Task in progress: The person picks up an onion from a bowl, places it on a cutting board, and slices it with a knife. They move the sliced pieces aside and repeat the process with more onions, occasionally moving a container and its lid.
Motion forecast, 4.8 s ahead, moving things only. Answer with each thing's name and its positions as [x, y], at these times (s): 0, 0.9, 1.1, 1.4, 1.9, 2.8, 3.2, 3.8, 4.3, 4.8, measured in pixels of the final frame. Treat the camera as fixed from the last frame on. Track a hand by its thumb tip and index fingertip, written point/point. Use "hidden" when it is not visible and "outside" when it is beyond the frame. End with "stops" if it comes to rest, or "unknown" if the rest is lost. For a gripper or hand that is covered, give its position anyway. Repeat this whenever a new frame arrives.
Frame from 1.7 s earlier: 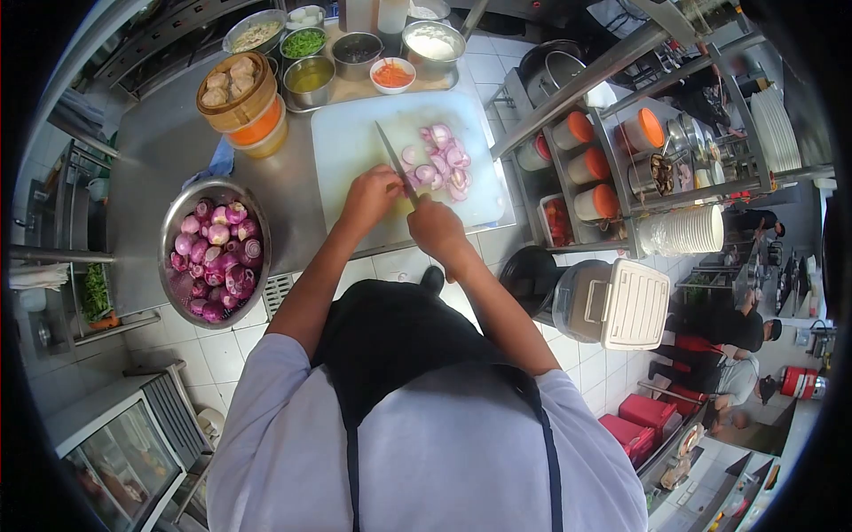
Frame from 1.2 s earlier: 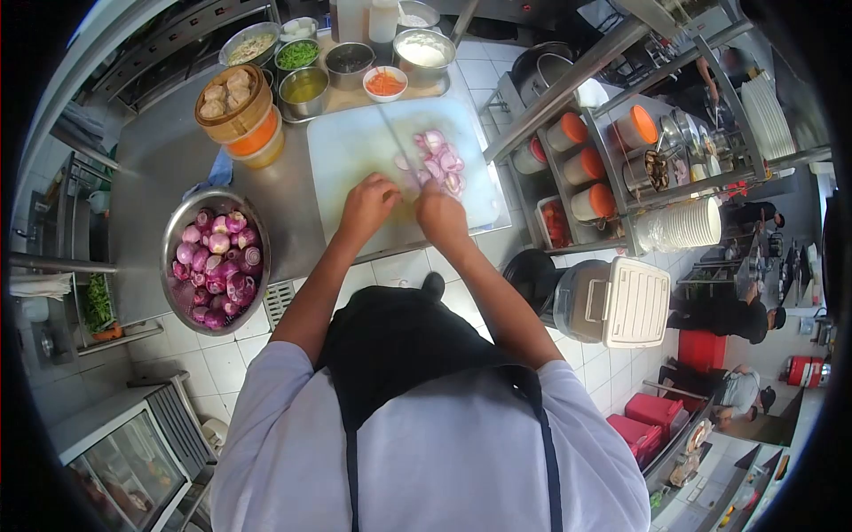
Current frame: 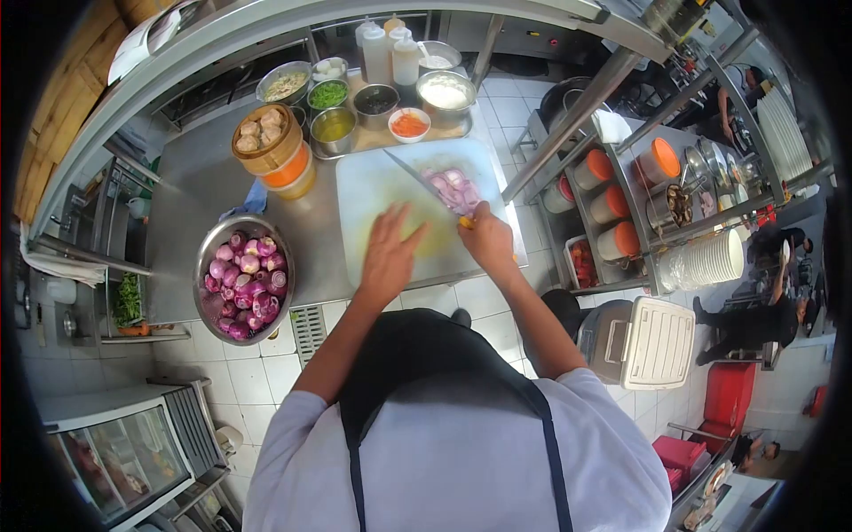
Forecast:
kitchen knife with yellow handle: [429, 188] [500, 257] [444, 254] [439, 221] [416, 255] [427, 263] [425, 265] [411, 242] [424, 248] [423, 253]
peeled pale red onion: hidden hidden hidden hidden [234, 245] [405, 236] [404, 237] [404, 233] [406, 239] [407, 244]
left hand: [405, 247]/[424, 222] [411, 201]/[422, 173] [337, 216]/[336, 197] [248, 270]/[242, 262] [240, 243]/[230, 239] [399, 232]/[395, 227] [403, 232]/[397, 231] [404, 234]/[396, 230] [410, 243]/[406, 233] [410, 247]/[409, 242]
right hand: [464, 225]/[478, 216] [519, 296]/[527, 294] [472, 295]/[477, 302] [465, 258]/[473, 261] [439, 295]/[448, 303] [447, 314]/[459, 312] [444, 314]/[456, 310] [428, 282]/[436, 279] [438, 286]/[450, 284] [444, 288]/[448, 283]

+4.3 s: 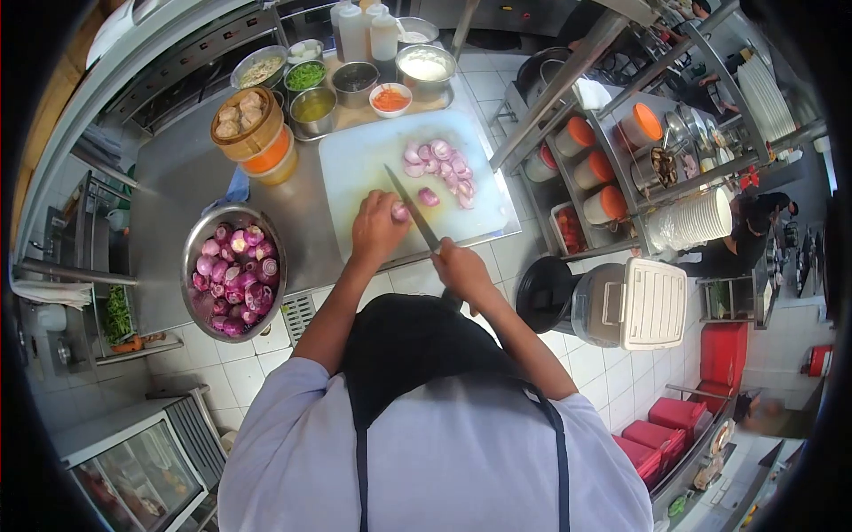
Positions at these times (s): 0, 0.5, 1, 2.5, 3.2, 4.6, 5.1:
kitchen knife with yellow handle: [418, 219] [417, 224] [405, 208] [394, 193] [393, 194] [384, 190] [384, 191]
left hand: [403, 215]/[398, 205] [403, 220]/[402, 214] [401, 219]/[398, 216] [396, 221]/[389, 212] [390, 221]/[390, 212] stops
right hand: [436, 257]/[447, 254] [442, 258]/[446, 253] [422, 243]/[429, 238] [412, 234]/[418, 228] [414, 227]/[419, 220] [405, 228]/[408, 221] [405, 227]/[411, 220]

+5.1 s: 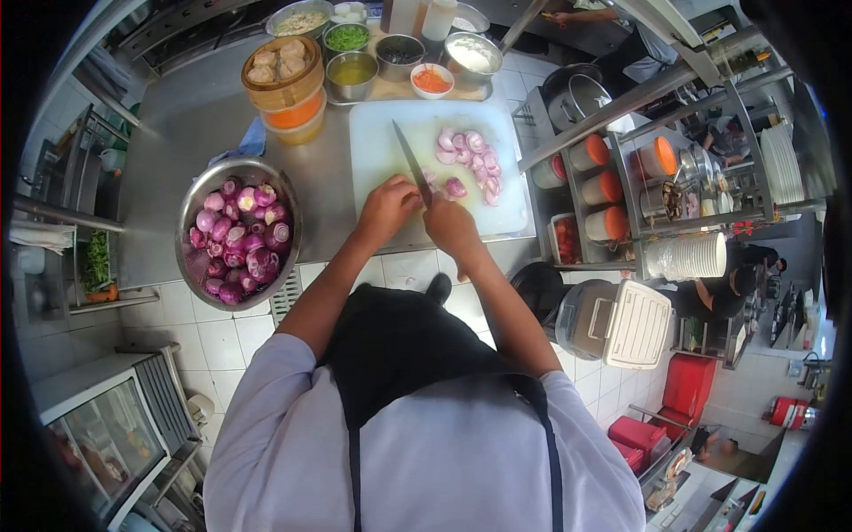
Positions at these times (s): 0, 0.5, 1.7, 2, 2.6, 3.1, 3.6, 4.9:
kitchen knife with yellow handle: [417, 173] [419, 182] [434, 207] [448, 207] [431, 180] [430, 186] [423, 177] [414, 170]
pale red onion half: [455, 188] [455, 188] [484, 168] [492, 162] [410, 189] [423, 196] stops
left hand: [415, 201]/[416, 194] [418, 198]/[416, 193] [464, 194]/[460, 186] [492, 166]/[490, 161] [414, 192]/[412, 171] [420, 201]/[421, 196] stops
right hand: [432, 213]/[438, 207] [434, 227]/[442, 220] [447, 245]/[451, 240] [461, 227]/[465, 226] [442, 221]/[447, 215] [451, 228]/[455, 221] [442, 218]/[444, 217] [431, 208]/[438, 205]

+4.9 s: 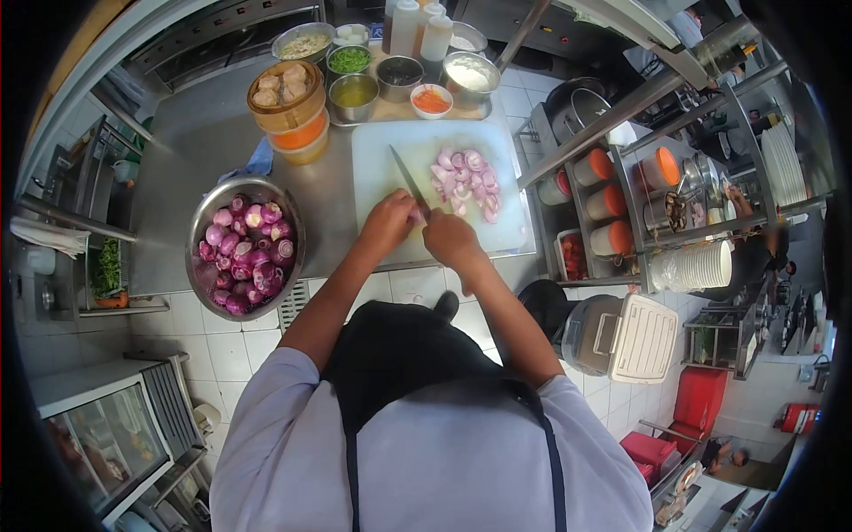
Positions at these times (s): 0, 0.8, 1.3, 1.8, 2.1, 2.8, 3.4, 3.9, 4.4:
kitchen knife with yellow handle: [413, 189] [412, 190] [432, 184] [416, 198] [413, 195] [416, 203] [411, 190] stops
left hand: [413, 220]/[414, 217] [410, 222]/[411, 217] [405, 216]/[400, 206] [415, 221]/[414, 214] stops
right hand: [429, 226]/[436, 223] [426, 229]/[434, 225] [443, 222]/[450, 220] [433, 240]/[440, 235] [428, 243]/[434, 237] [430, 243]/[435, 239] [427, 229]/[432, 227] [421, 235]/[429, 232] [418, 225]/[425, 222]

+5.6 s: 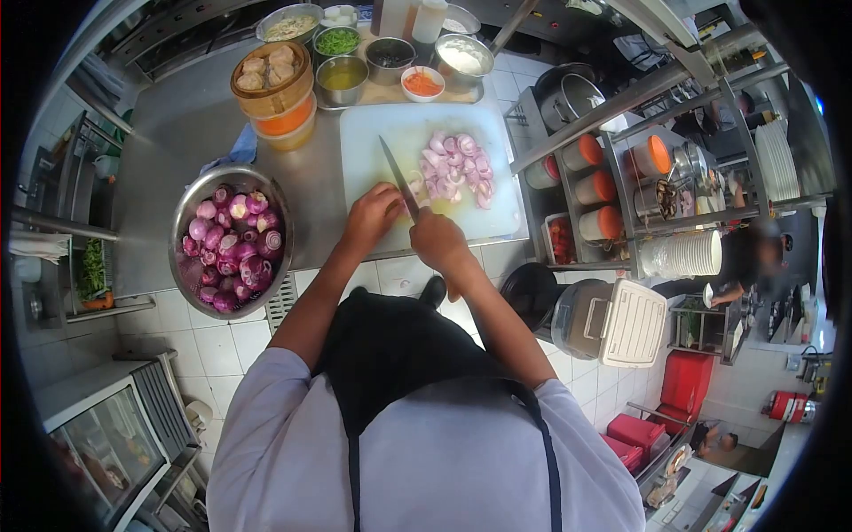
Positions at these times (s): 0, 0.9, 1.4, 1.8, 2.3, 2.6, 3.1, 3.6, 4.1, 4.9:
kitchen knife with yellow handle: [403, 186] [409, 213] [445, 152] [453, 154] [454, 182] [436, 202] [446, 200] [437, 212] [426, 225] [419, 223]
pile of red onion slices: [457, 166] [457, 166] [464, 148] [469, 153] [462, 159] stops
peeled dark red onion: hidden hidden hidden hidden hidden hidden [290, 193] [400, 195] stops
left hand: [402, 208]/[401, 199] [379, 213]/[382, 195] [319, 230]/[322, 213] [242, 247]/[239, 230] [261, 236]/[252, 218] [270, 248]/[273, 218] [303, 207]/[293, 169] [392, 198]/[395, 177] [399, 192]/[388, 184] [399, 193]/[385, 189]
right hand: [419, 228]/[426, 224] [444, 247]/[451, 245] [472, 179]/[478, 178] [484, 193]/[490, 191] [471, 222]/[478, 220] [451, 241]/[453, 239] [451, 244]/[456, 244] [449, 262]/[460, 261] [446, 270]/[455, 263] [433, 269]/[441, 263]

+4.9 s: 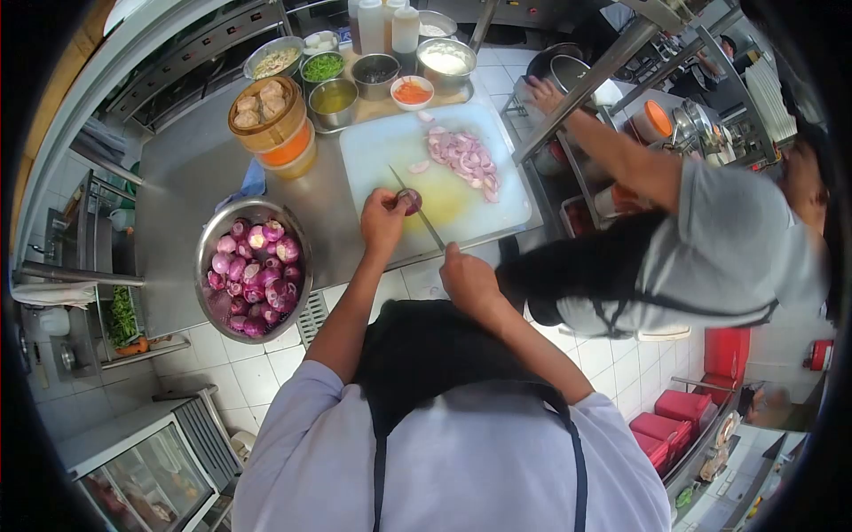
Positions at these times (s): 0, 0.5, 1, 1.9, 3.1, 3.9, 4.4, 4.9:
kitchen knife with yellow handle: [429, 226] [422, 213] [425, 214] [414, 202] [410, 201] [401, 197] [409, 208] [402, 201]
peeled dark red onion: [407, 201] [410, 204] [412, 219] [412, 218] [410, 220] stops
left hand: [406, 201]/[393, 199] [418, 217]/[406, 193] [412, 225]/[413, 214] [413, 223]/[413, 215] [411, 227]/[409, 216] [409, 227]/[398, 213] stops
right hand: [449, 268]/[456, 261] [437, 251]/[445, 247] [449, 254]/[453, 251] [436, 245]/[440, 244] [432, 238]/[439, 233] [424, 238]/[430, 232] [437, 246]/[441, 241] [428, 232]/[431, 226]

